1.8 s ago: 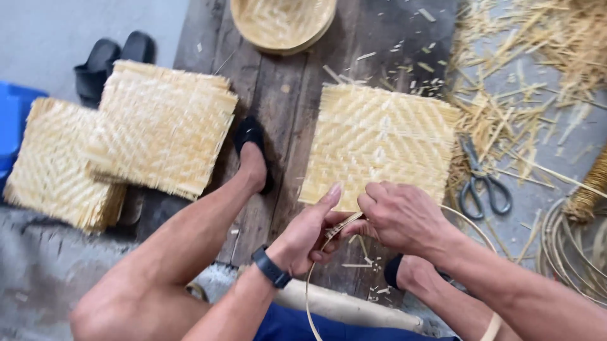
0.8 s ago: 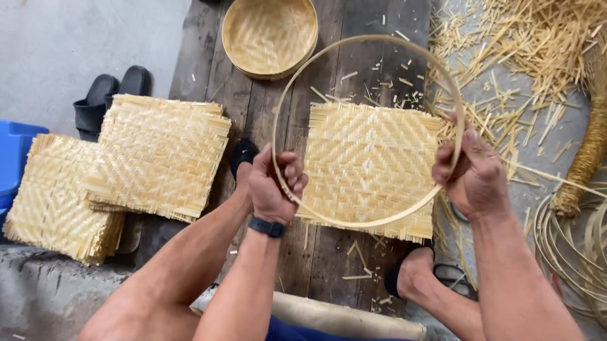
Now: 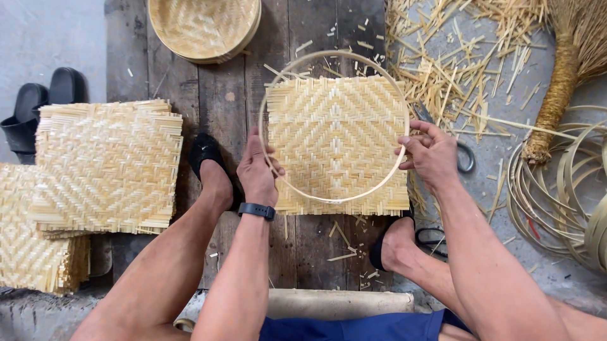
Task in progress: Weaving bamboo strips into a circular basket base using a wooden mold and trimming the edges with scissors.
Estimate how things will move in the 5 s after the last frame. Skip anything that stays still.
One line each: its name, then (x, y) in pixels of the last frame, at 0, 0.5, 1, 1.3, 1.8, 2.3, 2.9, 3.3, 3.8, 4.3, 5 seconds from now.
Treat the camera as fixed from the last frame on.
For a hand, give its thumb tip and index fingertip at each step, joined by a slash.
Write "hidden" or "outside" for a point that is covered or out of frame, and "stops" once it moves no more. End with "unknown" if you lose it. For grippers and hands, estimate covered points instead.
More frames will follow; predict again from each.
bamboo hoop: (334, 126) (338, 143) (339, 144) (336, 146) (337, 150) (343, 135) (335, 155) (336, 147) (340, 154) (334, 149) (317, 162)
woven bamboo mat: (337, 145) (337, 145) (337, 145) (337, 145) (337, 145) (340, 130) (333, 154) (336, 146) (339, 153) (334, 145) (315, 158)
left hand: (251, 140)/(258, 130) (280, 150)/(272, 142) (281, 154)/(276, 150) (281, 156)/(276, 151) (284, 140)/(276, 133) (333, 77)/(332, 75) (336, 80)/(331, 87) (337, 77)/(327, 92) (315, 90)/(307, 98) (278, 113)/(277, 119) (255, 130)/(259, 137)
right hand: (404, 138)/(408, 123) (397, 142)/(400, 135) (397, 146)/(403, 141) (397, 146)/(401, 142) (377, 151)/(391, 133) (315, 168)/(318, 141) (366, 86)/(366, 91) (381, 96)/(380, 117) (382, 102)/(380, 127) (427, 96)/(427, 109) (380, 146)/(380, 146)

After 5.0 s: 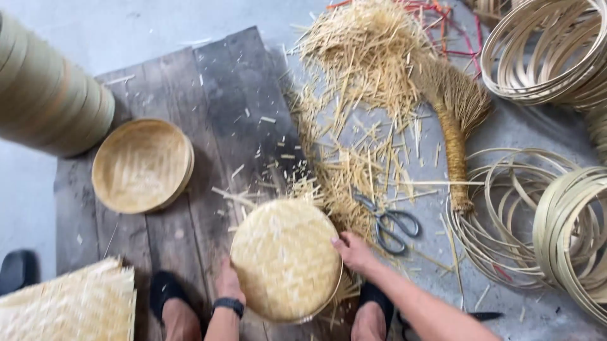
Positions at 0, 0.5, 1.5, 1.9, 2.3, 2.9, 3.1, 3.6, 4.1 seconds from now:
bamboo hoop: (287, 262) (304, 239) (291, 256) (287, 258) (285, 259) (286, 260) (283, 262) stops
woven bamboo mat: (285, 259) (304, 239) (291, 256) (287, 259) (285, 262) (286, 263) (283, 265) stops
round wooden mold: hidden (303, 235) (290, 254) (286, 256) (284, 257) (285, 258) (282, 260) stops
grey-handled scissors: (386, 220) (386, 220) (370, 246) (353, 236) (347, 238) (331, 230) (342, 234) (333, 233) (336, 235)
left hand: (224, 248)/(232, 251) (218, 233)/(248, 231) (326, 258)/(304, 227) (317, 270)/(305, 230) (309, 279)/(310, 239) (300, 290)/(317, 256) (302, 291)/(312, 258) (317, 280)/(288, 249) (315, 283)/(290, 247)
right hand: (336, 233)/(339, 232) (365, 211)/(353, 210) (373, 256)/(384, 245) (361, 238)/(366, 234) (355, 238)/(360, 234) (340, 233)/(352, 225) (352, 234)/(358, 231) (346, 233)/(352, 230) (345, 244)/(349, 231)

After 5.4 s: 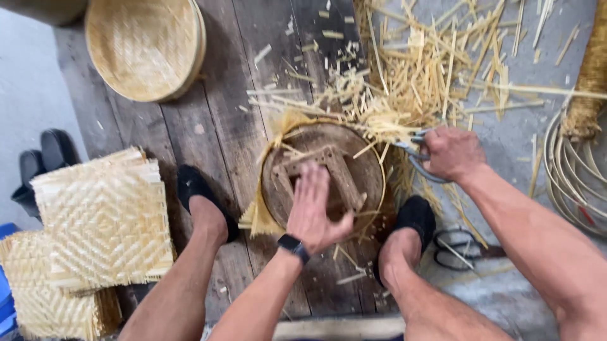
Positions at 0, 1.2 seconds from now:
left hand: (347, 219)/(331, 168) (330, 227)/(349, 181)

